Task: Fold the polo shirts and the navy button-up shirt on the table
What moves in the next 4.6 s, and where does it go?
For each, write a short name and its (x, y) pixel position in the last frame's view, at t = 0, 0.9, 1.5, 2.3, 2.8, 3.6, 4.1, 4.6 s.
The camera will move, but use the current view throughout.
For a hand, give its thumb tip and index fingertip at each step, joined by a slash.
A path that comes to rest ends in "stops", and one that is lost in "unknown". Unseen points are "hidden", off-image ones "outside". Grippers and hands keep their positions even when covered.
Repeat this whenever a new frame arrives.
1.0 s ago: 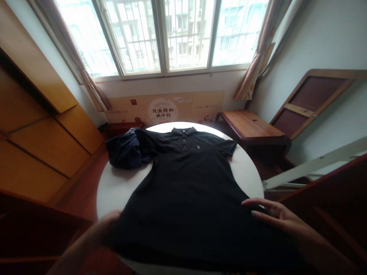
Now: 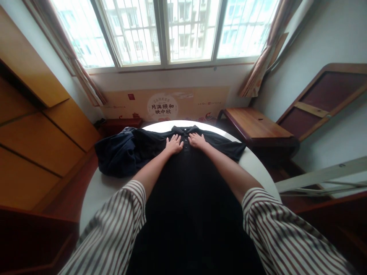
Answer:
black polo shirt: (190, 189) (190, 189) (190, 189) (189, 202) (189, 204) (186, 194) (187, 193) (185, 188)
left hand: (183, 142)/(181, 136) (180, 140)/(180, 137) (139, 136)/(136, 133) (136, 126)/(133, 122) (176, 157)/(174, 148) unknown
right hand: (188, 138)/(188, 135) (202, 197)/(199, 179) outside/(154, 240) outside outside (228, 132)/(230, 133) (211, 138)/(213, 139) (204, 126)/(206, 125)

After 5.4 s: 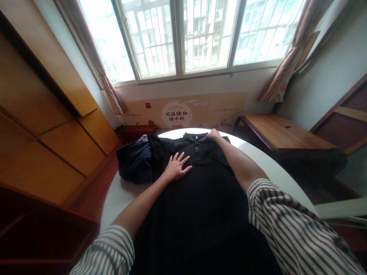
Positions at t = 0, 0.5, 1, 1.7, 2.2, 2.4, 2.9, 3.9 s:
left hand: (192, 167)/(189, 157) (192, 167)/(189, 157) (162, 145)/(150, 140) (184, 153)/(183, 153) (181, 144)/(185, 139) (181, 143)/(181, 143) (172, 139)/(171, 139) (172, 136)/(168, 135)
right hand: (205, 134)/(208, 133) (203, 142)/(205, 136) (189, 219)/(184, 195) (189, 226)/(183, 202) unknown

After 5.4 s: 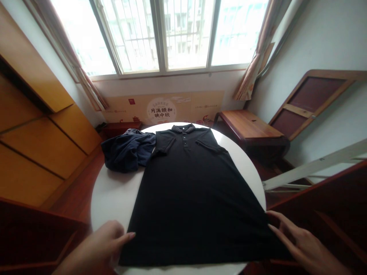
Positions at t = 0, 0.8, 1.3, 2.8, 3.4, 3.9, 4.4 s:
black polo shirt: (189, 186) (188, 184) (188, 182) (190, 188) (190, 189) (193, 177) (196, 163)
left hand: (137, 228)/(121, 245) (168, 138)/(168, 137) (169, 134)/(167, 134) (114, 255)/(139, 246) (109, 252)/(125, 249) unknown
right hand: (271, 222)/(267, 213) (176, 171)/(173, 165) (174, 173)/(172, 163) (266, 234)/(258, 215) unknown

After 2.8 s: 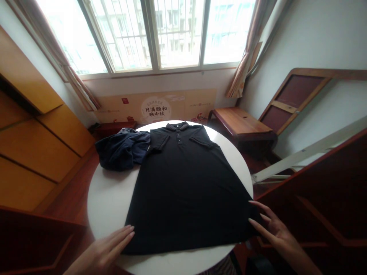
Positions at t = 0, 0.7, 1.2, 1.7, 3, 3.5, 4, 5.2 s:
black polo shirt: (185, 182) (185, 184) (187, 171) (189, 158) (186, 149) (185, 154) (190, 172) (188, 171)
left hand: (112, 249)/(136, 237) (108, 246)/(123, 243) unknown

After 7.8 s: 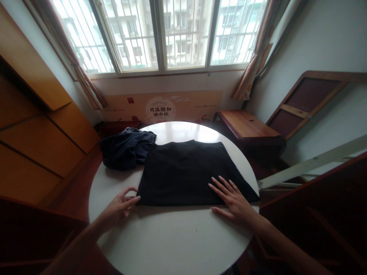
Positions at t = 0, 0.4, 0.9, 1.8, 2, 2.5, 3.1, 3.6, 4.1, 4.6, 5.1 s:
black polo shirt: (190, 174) (189, 174) (189, 176) (189, 176) (189, 176) (190, 174) (190, 175) (190, 175) (189, 173) (185, 174) (180, 183)
left hand: (140, 196)/(137, 192) (136, 199)/(133, 198) (177, 164)/(177, 156) (174, 153)/(174, 149) (190, 146)/(189, 141) (193, 149)/(188, 146) (193, 154)/(192, 152) (197, 207)/(202, 198) (206, 200)/(204, 199) (158, 188)/(170, 183) (120, 145)/(126, 141)
right hand: (213, 208)/(209, 185) (214, 209)/(209, 185) (188, 159)/(188, 152) (200, 199)/(199, 190) (194, 217)/(194, 217) (198, 207)/(191, 197) (199, 207)/(195, 205) (187, 145)/(186, 141) (186, 149)/(186, 144) (202, 132)/(198, 128) (221, 124)/(217, 127)

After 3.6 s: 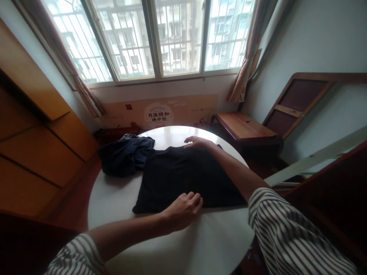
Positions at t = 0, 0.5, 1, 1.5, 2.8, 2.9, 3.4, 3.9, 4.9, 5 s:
black polo shirt: (188, 178) (189, 177) (183, 178) (178, 187) (179, 178) (180, 178) (179, 179) (185, 177) (181, 179) (181, 179)
left hand: (197, 211)/(202, 201) (206, 203)/(205, 203) (157, 194)/(168, 187) (118, 152)/(124, 148) (151, 179)/(153, 176) (152, 177)/(154, 173) (146, 197)/(153, 189) (172, 208)/(177, 203) (159, 164)/(156, 168) (159, 164)/(156, 168)
right hand: (185, 149)/(184, 145) (184, 153)/(184, 148) (198, 136)/(195, 132) (215, 127)/(212, 131) (201, 176)/(193, 172) (202, 176)/(195, 172) (205, 172)/(196, 171) (219, 160)/(214, 162) (191, 174)/(185, 159) (197, 170)/(189, 158)

